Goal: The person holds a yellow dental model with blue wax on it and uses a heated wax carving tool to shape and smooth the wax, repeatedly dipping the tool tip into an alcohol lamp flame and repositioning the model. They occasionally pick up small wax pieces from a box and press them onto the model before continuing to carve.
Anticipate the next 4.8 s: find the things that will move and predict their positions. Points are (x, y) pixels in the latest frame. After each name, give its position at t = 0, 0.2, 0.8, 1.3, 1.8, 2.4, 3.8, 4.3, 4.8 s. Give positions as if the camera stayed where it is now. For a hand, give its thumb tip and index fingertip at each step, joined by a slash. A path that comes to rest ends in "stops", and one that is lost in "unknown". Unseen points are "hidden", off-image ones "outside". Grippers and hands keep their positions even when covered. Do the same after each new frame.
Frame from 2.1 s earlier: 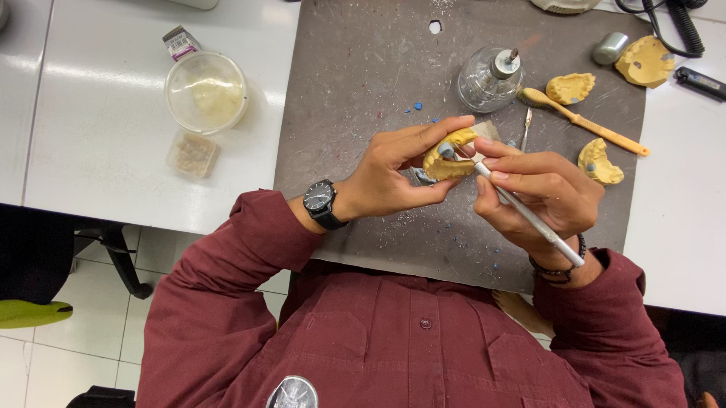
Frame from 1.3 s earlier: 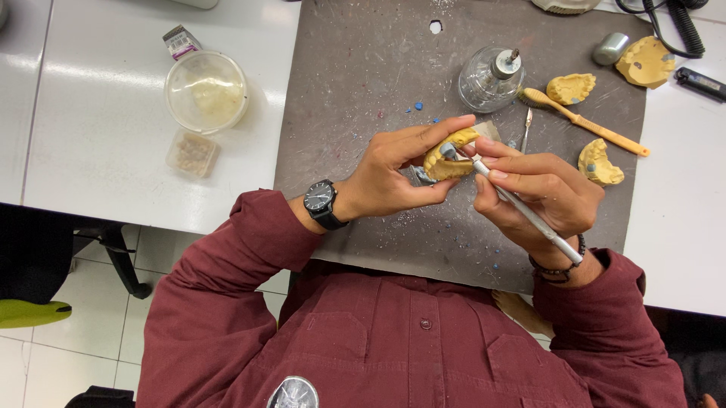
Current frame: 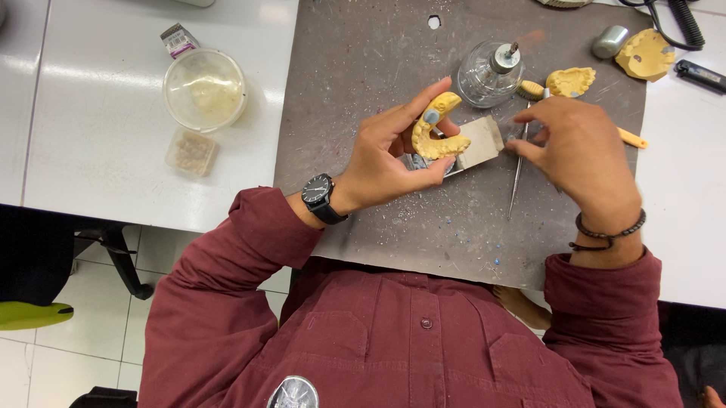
yellow horseshoe-shaped dental model: (433, 129) (440, 139) (447, 165) (446, 294) (447, 164) (444, 165) (450, 168) (456, 181) (453, 181)
small blue-grey wax tooth: (512, 138) (512, 137) (487, 147) (564, 136) (508, 146) (478, 151) (477, 161) (474, 168) (478, 163)
left hand: (449, 163)/(444, 82) (451, 174)/(455, 92) (444, 201)/(469, 142) (415, 337)/(465, 270) (442, 203)/(468, 142) (441, 200)/(469, 140) (442, 187)/(472, 143) (447, 180)/(470, 159) (444, 198)/(475, 154)
right hand: (509, 147)/(521, 121) (516, 139)/(521, 126) (477, 154)/(498, 135) (565, 149)/(602, 136) (507, 168)/(533, 145) (473, 162)/(492, 138) (478, 172)/(491, 134) (473, 177)/(499, 160) (474, 176)/(500, 157)

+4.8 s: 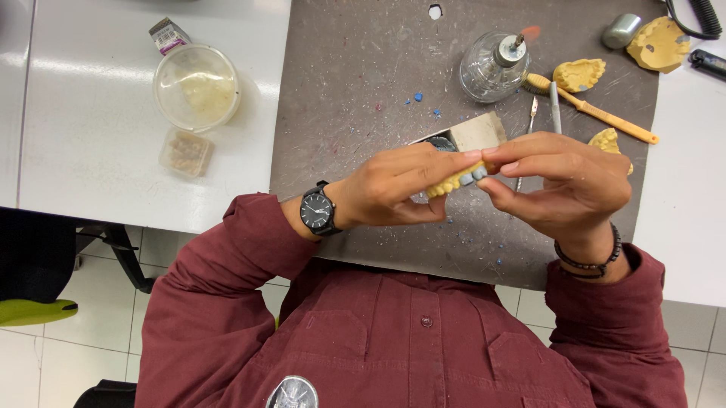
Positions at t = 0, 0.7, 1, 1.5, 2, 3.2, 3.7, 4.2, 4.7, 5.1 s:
yellow horseshoe-shaped dental model: (454, 181) (446, 187) (445, 189) (451, 185) (456, 185) (437, 165) (448, 191) stops
silver-handled carving knife: (556, 118) (556, 118) (556, 118) (556, 118) (556, 118) (575, 102) (548, 215) (507, 232) (507, 234) (519, 235)
small blue-grey wax tooth: (480, 173) (476, 172) (476, 174) (482, 168) (518, 157) hidden hidden hidden hidden hidden
left hand: (445, 197)/(477, 154) (432, 217)/(464, 169) (432, 218)/(465, 170) (434, 221)/(472, 161) (438, 220)/(478, 163) (453, 201)/(452, 128) (460, 224)/(464, 156) stops
right hand: (476, 175)/(504, 157) (470, 194)/(495, 159) (465, 198)/(484, 164) (486, 187)/(495, 149) (511, 157)/(520, 138) (570, 138)/(585, 129) (492, 196)/(521, 178) (469, 216)/(490, 203) (469, 224)/(487, 207) (477, 215)/(499, 203)

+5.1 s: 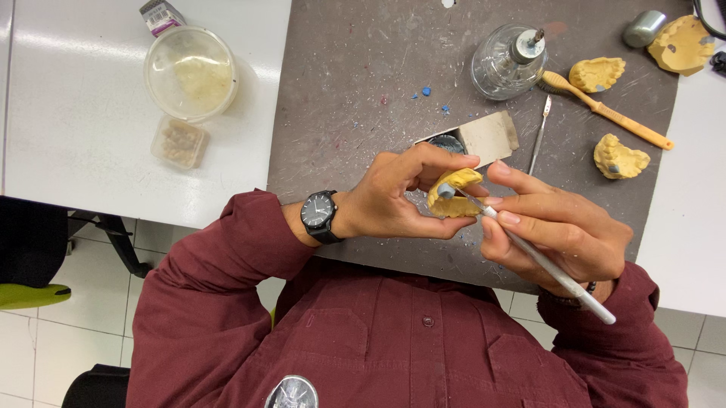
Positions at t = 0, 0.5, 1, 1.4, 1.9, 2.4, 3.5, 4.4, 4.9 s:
yellow horseshoe-shaped dental model: (450, 194) (449, 194) (449, 193) (449, 192) (449, 190) (455, 173) (452, 184) stops
silver-handled carving knife: (539, 258) (531, 261) (530, 259) (529, 259) (531, 256) (572, 251) (541, 247) (533, 246) (545, 247)
right hand: (483, 219)/(507, 209) (472, 221)/(495, 210) (470, 220)/(492, 210) (471, 220)/(492, 209) (469, 217)/(492, 208) (516, 196)/(547, 195) (476, 207)/(500, 200) (471, 207)/(495, 196) (482, 204)/(507, 200)

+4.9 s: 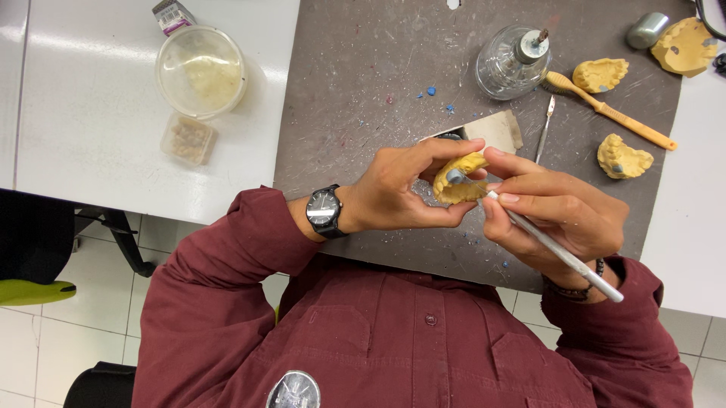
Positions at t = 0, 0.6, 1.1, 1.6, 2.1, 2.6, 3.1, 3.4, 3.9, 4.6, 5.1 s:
yellow horseshoe-shaped dental model: (456, 179) (455, 179) (455, 182) (454, 187) (451, 187) (451, 188) (450, 192) (452, 191) (432, 138) (398, 89) (315, 34)
silver-handled carving knife: (548, 243) (541, 241) (547, 244) (544, 249) (534, 253) (530, 253) (530, 257) (535, 255) (656, 110) (562, 129) (580, 156)
left hand: (465, 206)/(480, 142) (467, 206)/(478, 144) (465, 211)/(480, 147) (468, 221)/(479, 151) (468, 222)/(477, 155) (466, 225)/(477, 157) (465, 230)/(477, 161) (466, 227)/(479, 160) (439, 169)/(453, 87) (399, 121)/(406, 29) (330, 59)/outside
right hand: (486, 201)/(510, 197) (476, 202)/(502, 192) (480, 202)/(505, 195) (481, 203)/(507, 197) (472, 209)/(499, 201) (472, 214)/(503, 203) (473, 222)/(503, 208) (478, 214)/(509, 205) (614, 129)/(610, 134) (552, 106)/(571, 105) (658, 98)/(677, 79)

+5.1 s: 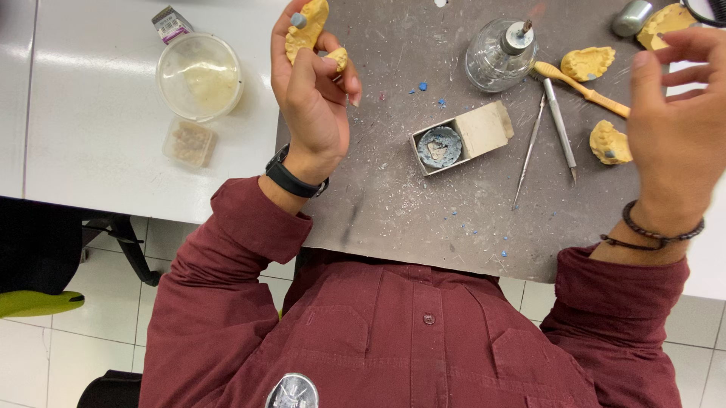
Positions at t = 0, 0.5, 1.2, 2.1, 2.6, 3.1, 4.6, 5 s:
yellow horseshoe-shaped dental model: (309, 36) (302, 35) (320, 42) (358, 61) (437, 151) (438, 156) (437, 161) (437, 166)
small blue-grey wax tooth: hidden hidden hidden hidden (504, 148) (469, 148) (475, 155) (468, 157)
open cardboard box of wax: (461, 138) (461, 138) (504, 112) (455, 126) stops
left hand: (324, 59)/outside (322, 56)/outside (338, 66)/(313, 7) (376, 91)/(363, 24) (435, 179)/(468, 124) (434, 187)/(467, 125) (430, 192)/(451, 110) (431, 193)/(452, 114)
right hand: (648, 85)/(665, 64) (593, 76)/(603, 64) (533, 107)/(533, 79) (482, 138)/(482, 120) (505, 156)/(515, 135) (469, 157)/(485, 129) (467, 162)/(487, 141) (466, 165)/(482, 134)

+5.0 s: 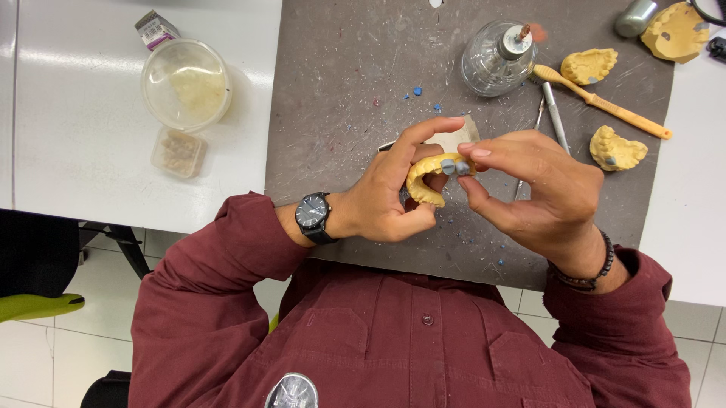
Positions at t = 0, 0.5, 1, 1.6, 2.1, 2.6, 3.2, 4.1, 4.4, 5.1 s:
yellow horseshoe-shaped dental model: (432, 175) (432, 178) (431, 183) (434, 190) (435, 206) (437, 219) (434, 187) (435, 172) stops
small blue-grey wax tooth: (463, 168) (462, 170) (459, 178) (456, 195) (456, 206) (454, 216) (457, 192) (464, 152) (462, 157) (463, 159)
left hand: (427, 201)/(447, 122) (428, 204)/(449, 125) (424, 208)/(451, 136) (433, 204)/(448, 161) (444, 202)/(460, 182) (436, 205)/(466, 197) (427, 204)/(452, 141) (446, 218)/(461, 125) (444, 218)/(456, 125) (445, 221)/(463, 128)
right hand: (462, 175)/(477, 145) (463, 174)/(471, 156) (457, 183)/(467, 164) (459, 199)/(467, 178) (454, 204)/(483, 178) (451, 221)/(489, 198) (451, 204)/(480, 177) (469, 175)/(488, 141) (460, 179)/(473, 146) (462, 181)/(482, 138)

